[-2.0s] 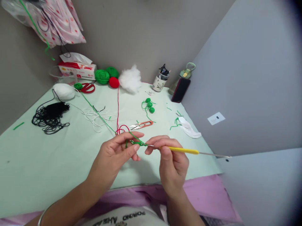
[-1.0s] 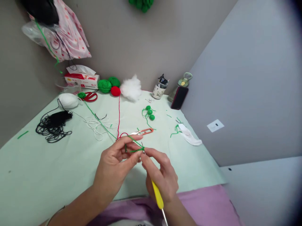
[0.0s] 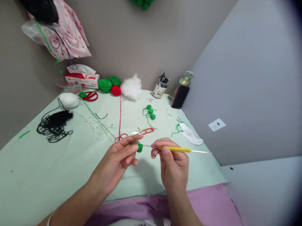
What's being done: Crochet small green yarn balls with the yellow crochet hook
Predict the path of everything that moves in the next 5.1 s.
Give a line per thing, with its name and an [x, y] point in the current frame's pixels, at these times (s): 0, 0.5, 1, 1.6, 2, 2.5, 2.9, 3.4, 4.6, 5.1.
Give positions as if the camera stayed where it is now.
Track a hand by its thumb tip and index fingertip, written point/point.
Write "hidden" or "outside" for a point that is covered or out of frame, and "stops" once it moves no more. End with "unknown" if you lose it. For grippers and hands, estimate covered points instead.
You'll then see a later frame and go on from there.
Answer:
yellow crochet hook: [178, 149] [171, 154] [170, 146] [169, 145] [171, 145] [179, 148] [154, 188] [169, 165] [174, 147] [175, 159]
small green crochet piece: [139, 148] [143, 151] [145, 154] [146, 155] [144, 151] [142, 152] [144, 151] [143, 150] [141, 151] [144, 152]
left hand: [142, 145]/[144, 137] [147, 146]/[147, 133] [149, 151]/[150, 138] [150, 154]/[151, 141] [145, 149]/[147, 140] [142, 148]/[145, 141] [145, 149]/[144, 134] [145, 147]/[145, 134] [145, 148]/[145, 136] [147, 149]/[146, 136]
right hand: [160, 146]/[153, 146] [153, 148]/[147, 147] [158, 145]/[150, 148] [159, 143]/[153, 148] [160, 143]/[153, 145] [164, 148]/[155, 149] [147, 160]/[139, 154] [148, 152]/[143, 146] [161, 145]/[154, 148] [155, 151]/[149, 151]

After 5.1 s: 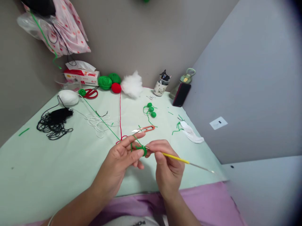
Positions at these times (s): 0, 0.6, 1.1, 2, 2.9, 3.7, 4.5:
yellow crochet hook: [176, 158] [171, 168] [173, 154] [173, 150] [179, 172] [155, 179] [169, 149]
right hand: [155, 150]/[148, 150] [151, 154]/[145, 150] [156, 149]/[151, 148] [157, 147]/[150, 146] [155, 159]/[147, 155] [148, 155]/[141, 151] [153, 146]/[148, 145]

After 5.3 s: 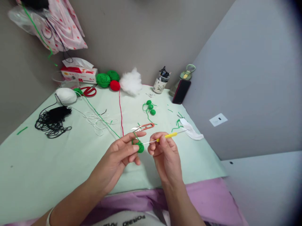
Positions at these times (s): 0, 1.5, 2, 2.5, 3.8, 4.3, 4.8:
yellow crochet hook: [168, 136] [165, 148] [145, 139] [133, 133] [118, 142] stops
small green crochet piece: [140, 148] [144, 141] [135, 121] [130, 122] [130, 127] [130, 131] [131, 128]
left hand: [142, 145]/[145, 134] [139, 134]/[140, 127] [143, 124]/[141, 121] [132, 120]/[133, 120] [134, 125]/[131, 125] [132, 129]/[128, 128] [131, 127]/[131, 125]
right hand: [160, 136]/[154, 140] [143, 142]/[146, 140] [139, 123]/[131, 117] [139, 121]/[135, 114] [135, 121]/[133, 124] [134, 122]/[136, 127] [136, 120]/[137, 125]

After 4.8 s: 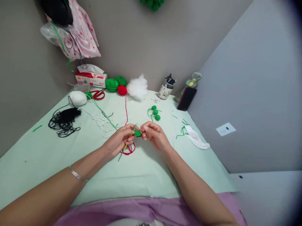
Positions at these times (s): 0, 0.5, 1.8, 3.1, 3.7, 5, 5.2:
yellow crochet hook: [125, 148] hidden [125, 148] [129, 148] [128, 150] [131, 152] [131, 153]
left hand: [138, 132]/[138, 130] [141, 142]/[137, 139] [141, 134]/[139, 136] [140, 132]/[135, 133] [139, 131]/[135, 128] [140, 132]/[136, 130] [140, 133]/[137, 130]
right hand: [143, 126]/[143, 131] [137, 130]/[139, 136] [138, 131]/[137, 132] [138, 130]/[137, 132] [137, 131]/[137, 132] [138, 134]/[136, 137] [139, 135]/[137, 140]

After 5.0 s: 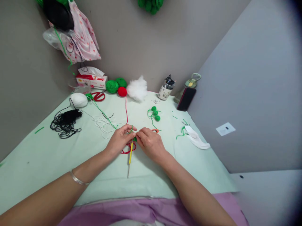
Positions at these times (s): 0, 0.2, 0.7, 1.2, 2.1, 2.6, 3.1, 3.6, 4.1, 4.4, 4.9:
yellow crochet hook: [131, 153] [131, 153] [131, 152] [131, 153] [132, 152] [135, 151] [138, 149] [139, 152] [137, 151] [137, 149] [139, 152]
small green crochet piece: [135, 139] [135, 139] [136, 137] [136, 138] [136, 136] [135, 136] [135, 137] [132, 136] [130, 132] [130, 131] [132, 133]
orange thread snips: [155, 131] [155, 131] [155, 131] [155, 131] [155, 131] [155, 131] [155, 131] [155, 131] [143, 131] [146, 127] [142, 129]
left hand: [139, 133]/[136, 130] [140, 134]/[137, 131] [138, 131]/[135, 129] [139, 134]/[137, 131] [138, 130]/[136, 130] [139, 133]/[133, 135] [139, 132]/[135, 133] [137, 132]/[131, 132] [133, 128]/[128, 129] [133, 128]/[127, 128] [136, 130]/[130, 130]
right hand: [138, 135]/[136, 138] [139, 135]/[137, 141] [141, 131]/[139, 134] [139, 134]/[136, 137] [141, 133]/[139, 135] [140, 134]/[139, 137] [139, 134]/[138, 137] [144, 132]/[142, 134] [148, 132]/[143, 133] [148, 127]/[145, 131] [142, 128]/[140, 136]

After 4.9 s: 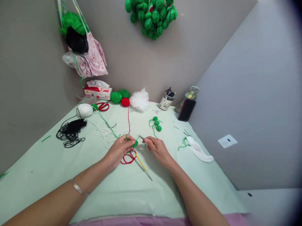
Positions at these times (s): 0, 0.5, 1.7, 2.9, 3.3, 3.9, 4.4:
yellow crochet hook: [141, 163] [142, 164] [158, 147] [179, 169] outside [190, 195] [183, 185]
small green crochet piece: [135, 144] [136, 145] [138, 145] [159, 164] outside [160, 176] [158, 170]
looped red yarn strand: [128, 158] [128, 158] [128, 158] [128, 158] [104, 143] [65, 140] [65, 140]
left hand: [139, 141]/[133, 141] [139, 141]/[133, 141] [140, 141]/[138, 143] [152, 159]/[147, 157] [103, 119]/[105, 119] [124, 155]/[152, 133] [149, 160]/[152, 167]
right hand: [145, 139]/[142, 147] [143, 141]/[142, 149] [143, 139]/[139, 145] [162, 158]/[162, 159] outside [163, 171]/[164, 172] [161, 169]/[163, 167]

